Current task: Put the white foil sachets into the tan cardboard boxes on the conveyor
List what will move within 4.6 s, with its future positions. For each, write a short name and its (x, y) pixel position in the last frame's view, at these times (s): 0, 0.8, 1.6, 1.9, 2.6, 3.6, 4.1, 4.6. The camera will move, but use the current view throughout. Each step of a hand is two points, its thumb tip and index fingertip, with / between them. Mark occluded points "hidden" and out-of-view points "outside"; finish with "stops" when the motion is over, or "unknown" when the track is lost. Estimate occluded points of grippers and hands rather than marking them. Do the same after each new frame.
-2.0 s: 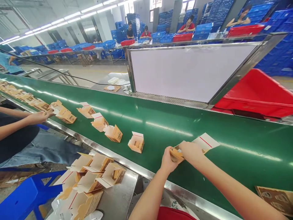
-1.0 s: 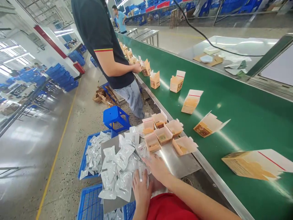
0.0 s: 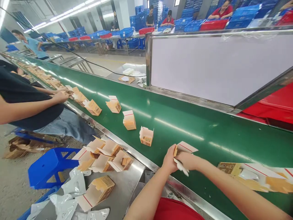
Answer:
tan cardboard box: (179, 152) hidden (246, 177) hidden hidden hidden hidden hidden
tan cardboard box: (146, 137) (146, 137) (175, 146) hidden hidden hidden hidden hidden
tan cardboard box: (130, 121) (130, 121) (130, 121) (130, 121) (130, 121) (173, 143) hidden hidden
white foil sachet: hidden (97, 217) (173, 144) hidden hidden hidden hidden hidden
white foil sachet: hidden hidden hidden hidden (80, 219) (172, 141) hidden hidden
white foil sachet: hidden hidden hidden hidden hidden hidden (81, 212) (80, 202)
left hand: (185, 166)/(176, 144) outside/(103, 209) (178, 155)/(172, 140) (171, 180)/(168, 162) outside (179, 153)/(171, 139) (146, 209)/(148, 207) (84, 209)/(82, 204)
right hand: (179, 161)/(176, 162) (108, 218)/(107, 216) (178, 154)/(175, 156) unknown

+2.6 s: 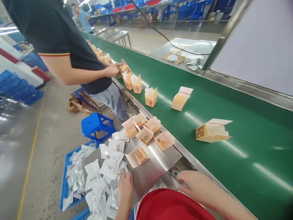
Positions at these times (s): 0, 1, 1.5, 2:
tan cardboard box: (211, 132) (240, 143) hidden hidden
white foil sachet: (122, 171) (240, 141) hidden hidden
white foil sachet: hidden hidden (125, 167) (122, 159)
left hand: (129, 178)/(132, 177) (244, 157)/(233, 138) (187, 192)/(187, 192) (124, 165)/(121, 161)
right hand: (184, 184)/(183, 189) (266, 162)/(244, 153) unknown

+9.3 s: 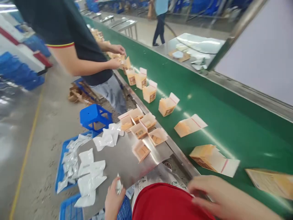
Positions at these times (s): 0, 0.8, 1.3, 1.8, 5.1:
tan cardboard box: (188, 126) (237, 172) (212, 150) (212, 150) hidden
white foil sachet: hidden hidden (94, 171) (111, 157) hidden
left hand: (125, 187)/(121, 178) (237, 187)/(235, 160) (113, 155)/(104, 150) (115, 157)/(114, 151) (242, 183)/(237, 161)
right hand: (203, 192)/(197, 182) (233, 183)/(226, 173) unknown

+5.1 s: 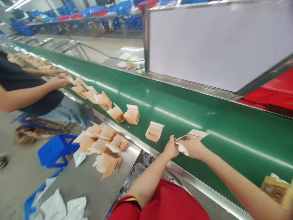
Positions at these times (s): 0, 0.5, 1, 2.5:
tan cardboard box: (185, 141) (155, 147) hidden hidden
white foil sachet: (76, 208) outside (89, 202) hidden
white foil sachet: hidden outside outside (82, 202)
left hand: (181, 153)/(176, 138) (86, 216)/(86, 215) (101, 203)/(106, 190) (84, 211)/(81, 204)

